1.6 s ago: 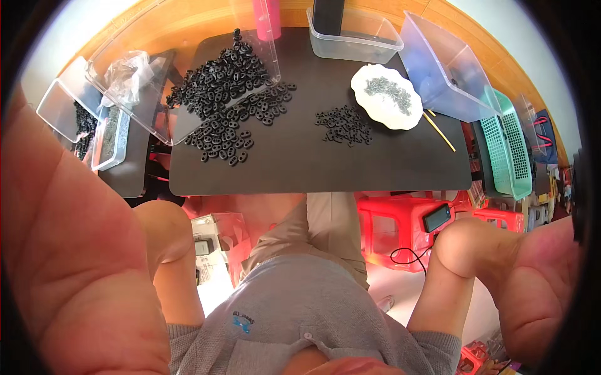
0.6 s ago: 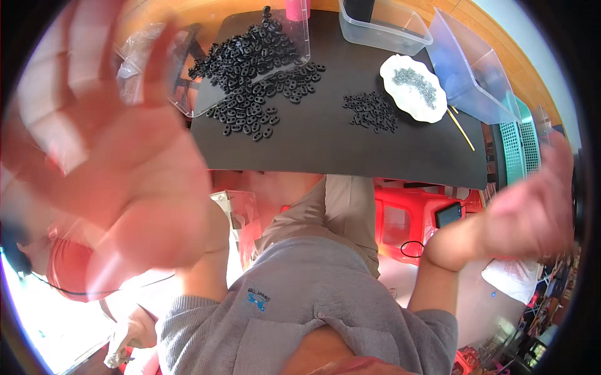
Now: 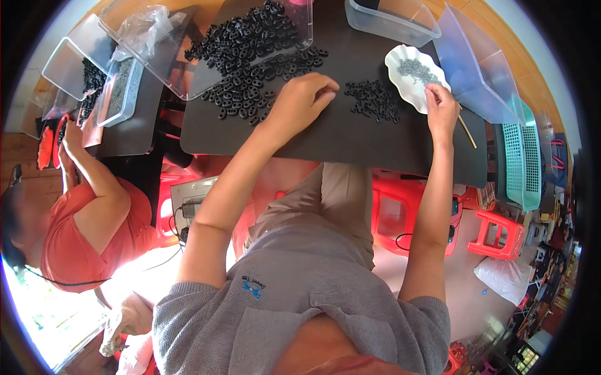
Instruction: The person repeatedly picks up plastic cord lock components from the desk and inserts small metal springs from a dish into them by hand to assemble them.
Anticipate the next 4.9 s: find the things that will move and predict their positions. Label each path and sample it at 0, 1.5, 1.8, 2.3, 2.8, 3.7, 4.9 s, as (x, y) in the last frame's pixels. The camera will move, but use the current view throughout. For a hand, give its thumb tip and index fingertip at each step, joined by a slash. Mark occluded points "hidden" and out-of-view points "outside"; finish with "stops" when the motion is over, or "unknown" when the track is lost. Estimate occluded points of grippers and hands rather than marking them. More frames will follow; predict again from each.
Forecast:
small black cord lock plunger: hidden (349, 91) (347, 79) (344, 73) (347, 79) stops
small metal spring: hidden hidden hidden hidden hidden (408, 73) (374, 81)
left hand: (331, 96)/(334, 86) (345, 92)/(342, 90) (345, 84)/(350, 75) (344, 77)/(349, 70) (343, 75)/(346, 73) (345, 79)/(347, 74) (348, 81)/(349, 74)
right hand: (429, 90)/(430, 85) (412, 77)/(411, 74) (416, 81)/(415, 77) (422, 85)/(417, 78) (425, 82)/(421, 78) (414, 77)/(412, 74) (379, 77)/(373, 76)

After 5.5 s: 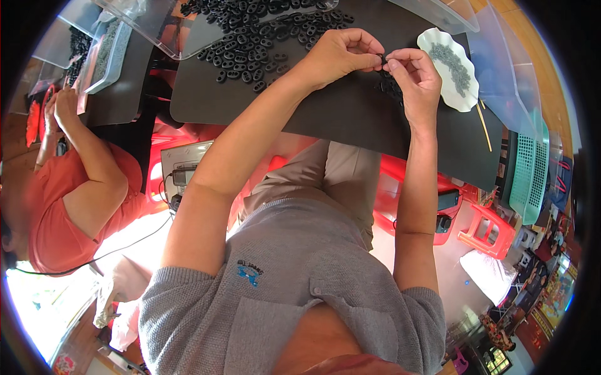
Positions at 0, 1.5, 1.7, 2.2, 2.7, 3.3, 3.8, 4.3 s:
small black cord lock plunger: (383, 59) (381, 59) (381, 59) (374, 57) (356, 66) (362, 54) (366, 50) (360, 53)
black oval cord lock housing: hidden hidden hidden hidden hidden (337, 31) (354, 36) (359, 45)
left hand: (379, 60)/(380, 53) (377, 63)/(375, 53) (376, 64)/(375, 55) (342, 47)/(341, 35) (274, 30)/(273, 20) (333, 36)/(334, 30) (348, 39)/(354, 29) (352, 47)/(356, 37)
right hand: (392, 62)/(394, 56) (386, 61)/(386, 57) (385, 62)/(384, 60) (376, 58)/(375, 56) (361, 67)/(362, 62) (364, 56)/(363, 51) (370, 51)/(368, 46) (364, 57)/(365, 53)

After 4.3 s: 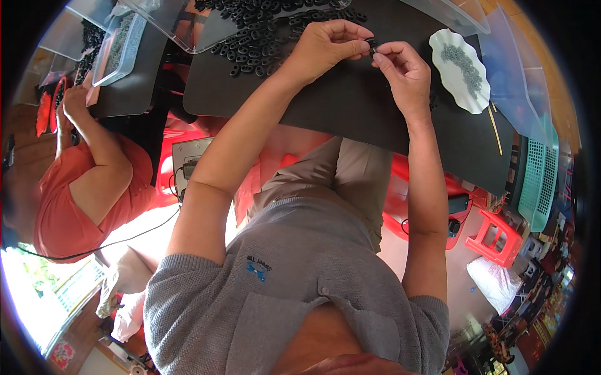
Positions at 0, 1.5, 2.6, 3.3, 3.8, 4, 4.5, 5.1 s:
black oval cord lock housing: (372, 43) (367, 61) stops
left hand: (365, 45)/(368, 36) (358, 60)/(362, 53) (358, 60)/(358, 55) (358, 61)/(359, 55) stops
right hand: (376, 55)/(378, 52) (368, 65)/(372, 58) stops

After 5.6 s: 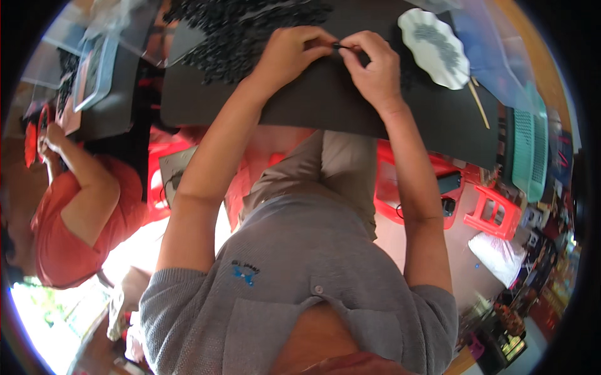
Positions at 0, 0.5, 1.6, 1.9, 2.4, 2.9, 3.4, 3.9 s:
black oval cord lock housing: (337, 46) (511, 50) hidden hidden hidden hidden hidden hidden
small metal spring: hidden hidden hidden hidden hidden (426, 39) (429, 38) (366, 32)
left hand: (331, 52)/(334, 43) (327, 49)/(332, 43) (360, 68)/(359, 60) (356, 48)/(356, 42) (355, 33)/(360, 30) stops
right hand: (346, 50)/(348, 44) (524, 50)/(525, 44) (427, 42)/(426, 35) (422, 42)/(421, 35) (428, 43)/(422, 36) (426, 41)/(425, 38) (433, 39)/(431, 34) (370, 32)/(366, 28)

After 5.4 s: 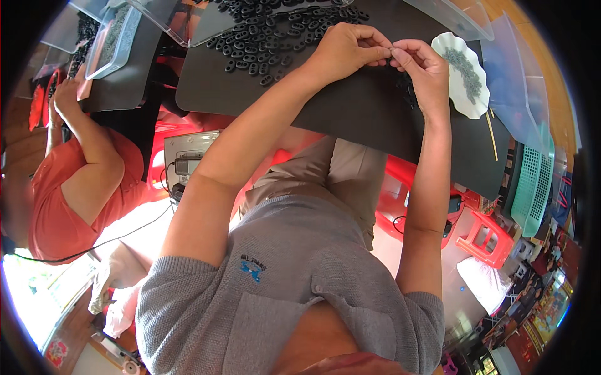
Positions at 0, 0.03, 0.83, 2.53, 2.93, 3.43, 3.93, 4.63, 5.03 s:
small black cord lock plunger: (391, 52) (391, 51) (390, 49) (391, 53) (391, 54) (388, 55) (388, 54) (358, 62) (356, 56)
left hand: (388, 51)/(387, 50) (387, 51)/(386, 50) (384, 50)/(386, 43) (385, 53)/(386, 46) (385, 54)/(386, 47) (384, 56)/(385, 48) (381, 53)/(383, 46) (297, 17)/(297, 12) (336, 18)/(339, 12)
right hand: (393, 52)/(392, 46) (393, 52)/(392, 46) (402, 47)/(398, 45) (398, 52)/(399, 48) (396, 53)/(397, 48) (391, 55)/(390, 49) (390, 54)/(390, 49) (362, 63)/(360, 58) (361, 61)/(361, 55)

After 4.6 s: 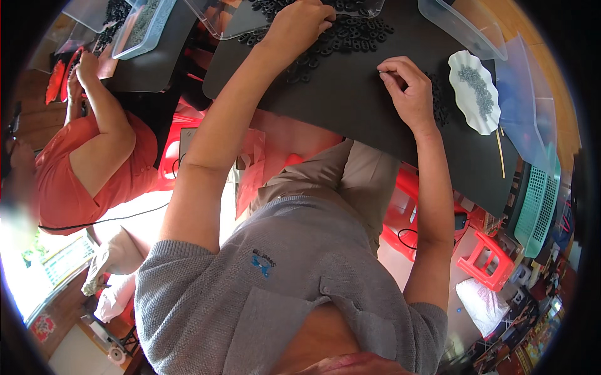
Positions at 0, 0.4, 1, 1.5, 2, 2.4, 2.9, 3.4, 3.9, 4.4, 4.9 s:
black oval cord lock housing: hidden (366, 22) (388, 56) (387, 64) stops
left hand: (326, 24)/(327, 19) (364, 29)/(367, 23) (381, 55)/(385, 49) (379, 64)/(384, 58) (379, 71)/(382, 65) (379, 70)/(383, 64) (381, 68)/(383, 62) (380, 68)/(382, 62) stops
right hand: (384, 73)/(383, 68) (383, 71)/(384, 65) (388, 69)/(394, 57) (383, 69)/(390, 62) (386, 77)/(391, 71) (388, 73)/(392, 68) (388, 71)/(394, 68) (387, 72)/(392, 68) (388, 72)/(390, 60) (388, 72)/(390, 60) (387, 72)/(390, 67)

